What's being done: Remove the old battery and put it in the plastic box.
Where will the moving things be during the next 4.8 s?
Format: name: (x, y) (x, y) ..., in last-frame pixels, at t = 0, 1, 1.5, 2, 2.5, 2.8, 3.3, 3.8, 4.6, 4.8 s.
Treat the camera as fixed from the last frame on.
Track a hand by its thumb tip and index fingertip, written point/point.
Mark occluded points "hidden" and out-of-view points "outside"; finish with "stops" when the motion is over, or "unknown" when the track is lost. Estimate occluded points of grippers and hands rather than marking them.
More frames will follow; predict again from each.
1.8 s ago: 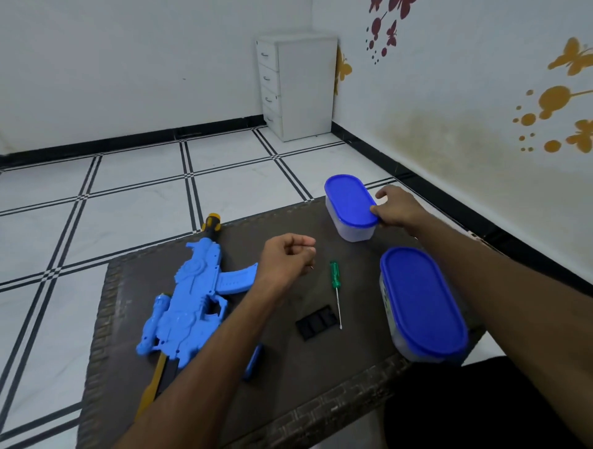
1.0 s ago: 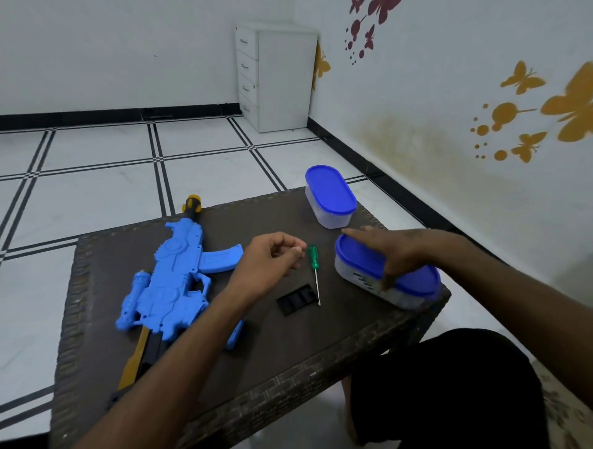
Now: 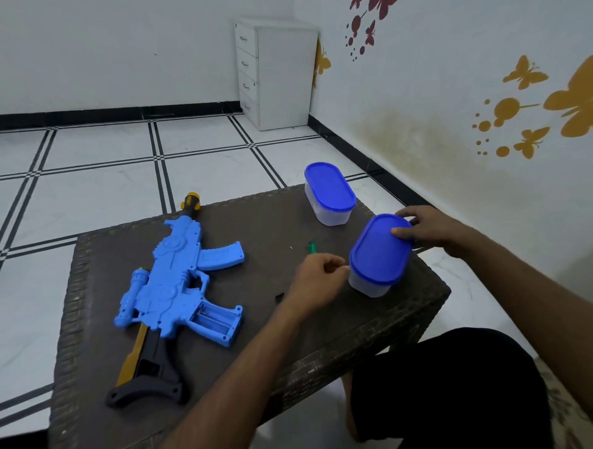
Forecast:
blue oval lid: (382, 248) (373, 256) (372, 250) (377, 238) (307, 234) (276, 238) (260, 236) (261, 239) (257, 238) (250, 237)
red battery: hidden hidden hidden hidden (352, 256) (356, 261) (363, 269) (368, 276) (368, 271) (368, 252)
left hand: (348, 267)/(352, 266) (369, 274)/(361, 259) (369, 272)/(361, 265) (369, 242)/(350, 233) (324, 235)/(303, 222) (289, 224)/(287, 248) (273, 221)/(270, 243) (272, 223)/(270, 245) (270, 223)/(266, 247) (261, 222)/(263, 246)
right hand: (392, 232)/(397, 215) (366, 231)/(377, 215) (364, 222)/(377, 206) (372, 197)/(380, 188) (343, 188)/(342, 206) (350, 261)/(343, 244) (351, 267)/(339, 248) (353, 273)/(338, 249) (354, 267)/(344, 244) (349, 247)/(344, 230)

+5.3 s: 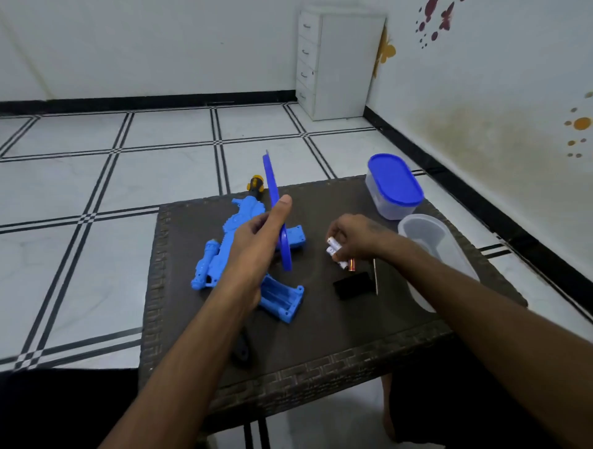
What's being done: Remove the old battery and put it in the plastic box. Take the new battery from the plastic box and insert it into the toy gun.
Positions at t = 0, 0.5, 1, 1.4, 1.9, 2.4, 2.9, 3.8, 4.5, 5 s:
clear plastic box with label: (437, 259) (437, 259) (437, 259) (437, 259) (437, 259) (437, 259) (437, 259) (433, 270) (423, 268) (423, 268)
blue oval lid: (277, 211) (273, 228) (370, 224) (426, 261) (427, 258) (421, 260) (422, 260) (429, 256) stops
white battery: (337, 257) (318, 268) stops
white battery: (335, 246) (319, 259) stops
left hand: (286, 199)/(286, 230) (285, 215)/(286, 243) (407, 228)/(355, 216) (411, 271)/(399, 247) (418, 257)/(395, 235) (412, 264)/(392, 252) (413, 265)/(395, 252) (440, 286)/(402, 267) (334, 265)/(337, 257) (241, 276)/(231, 255)
right hand: (334, 261)/(327, 243) (321, 252)/(318, 245) (388, 194)/(386, 186) (434, 227)/(424, 216) (436, 219)/(428, 213) (410, 216)/(405, 220) (397, 215)/(401, 221) (457, 274)/(463, 274) (399, 256)/(402, 255) (339, 264)/(332, 240)

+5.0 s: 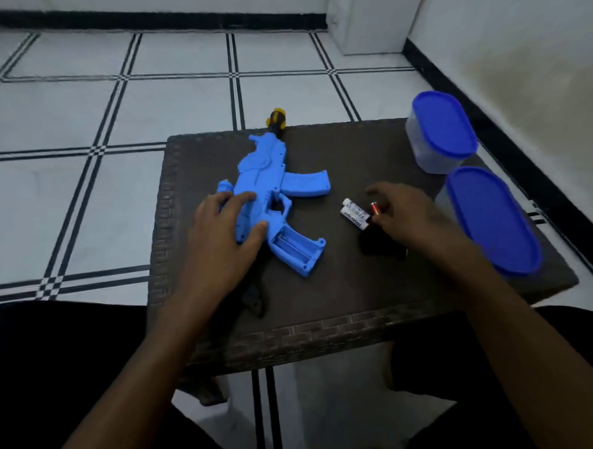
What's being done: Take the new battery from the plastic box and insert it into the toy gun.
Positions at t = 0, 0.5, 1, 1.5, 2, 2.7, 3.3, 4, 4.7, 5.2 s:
red battery: (376, 209) (352, 201) (297, 242) (287, 245) (283, 244) (277, 239) stops
white battery: (353, 218) (353, 218) (353, 218) (353, 218) (350, 219) (345, 220) (330, 217) (281, 252) (279, 250) (274, 247)
right hand: (371, 219)/(366, 191) (349, 215)/(343, 196) (307, 252)/(306, 239) (307, 252)/(296, 254) (302, 254)/(295, 223) (345, 230)/(351, 218) (334, 207)/(340, 184) (292, 259)/(286, 258) (284, 257)/(278, 225) (278, 248)/(259, 218)

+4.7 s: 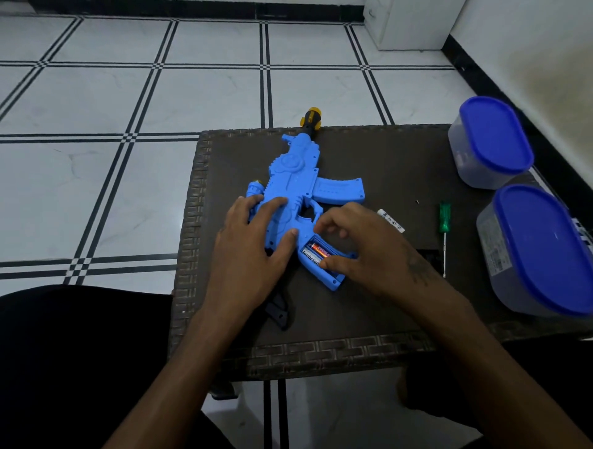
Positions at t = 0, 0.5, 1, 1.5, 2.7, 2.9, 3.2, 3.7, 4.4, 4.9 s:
white battery: (391, 221) (391, 221) (391, 221) (391, 221) (390, 215) (365, 214) (329, 242) (317, 254) (323, 267) (317, 258)
black battery cover: (427, 260) (427, 260) (427, 260) (427, 260) (427, 260) (427, 260) (427, 260) (427, 260) (427, 260) (406, 261)
right hand: (318, 264)/(315, 229) (311, 254)/(294, 220) (358, 232)/(338, 227) (354, 284)/(318, 270) (384, 217)/(384, 202) (362, 220)/(356, 204) (329, 254)/(323, 220) (318, 257)/(307, 247) (313, 278)/(303, 256) (398, 268)/(376, 232)

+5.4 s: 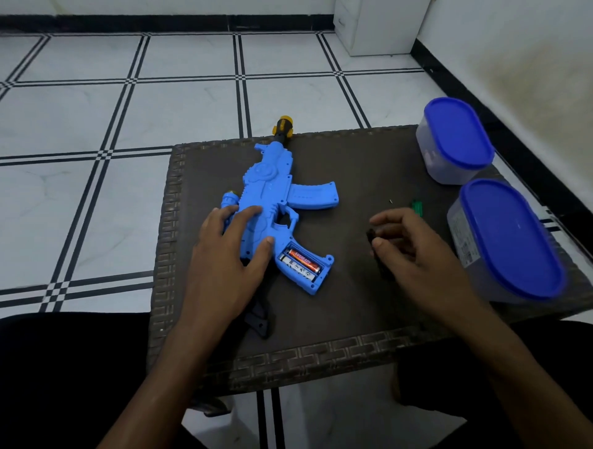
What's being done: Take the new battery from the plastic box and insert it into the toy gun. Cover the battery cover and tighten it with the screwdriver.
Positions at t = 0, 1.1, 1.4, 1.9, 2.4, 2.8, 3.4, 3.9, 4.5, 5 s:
black battery cover: (380, 252) (320, 272) (323, 276) (302, 262) stops
tiny metal screw: (390, 201) (390, 201) (390, 201) (390, 201) (390, 201) (390, 201) (388, 202) (387, 202) (340, 256) (321, 272)
right hand: (375, 238)/(370, 220) (327, 297)/(319, 265) (329, 299)/(323, 269) (315, 287)/(303, 261) (328, 282)/(308, 253) (328, 275)/(313, 249) (391, 193)/(397, 191) (392, 196)/(393, 199) (341, 258)/(341, 260) (323, 274)/(323, 276)

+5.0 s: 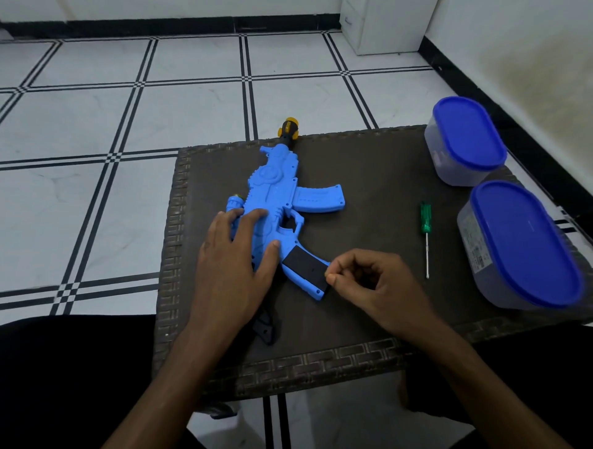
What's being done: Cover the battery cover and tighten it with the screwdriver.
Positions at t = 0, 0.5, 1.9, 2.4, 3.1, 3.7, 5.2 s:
green-handled screwdriver: (426, 233) (426, 233) (390, 241) (383, 224) (402, 248) (409, 250) (381, 245)
right hand: (328, 278)/(328, 281) (328, 282)/(328, 282) (368, 242)/(363, 209) (364, 223)/(363, 194) (366, 246)/(388, 224) (372, 243)/(391, 221) (350, 240)/(341, 201)

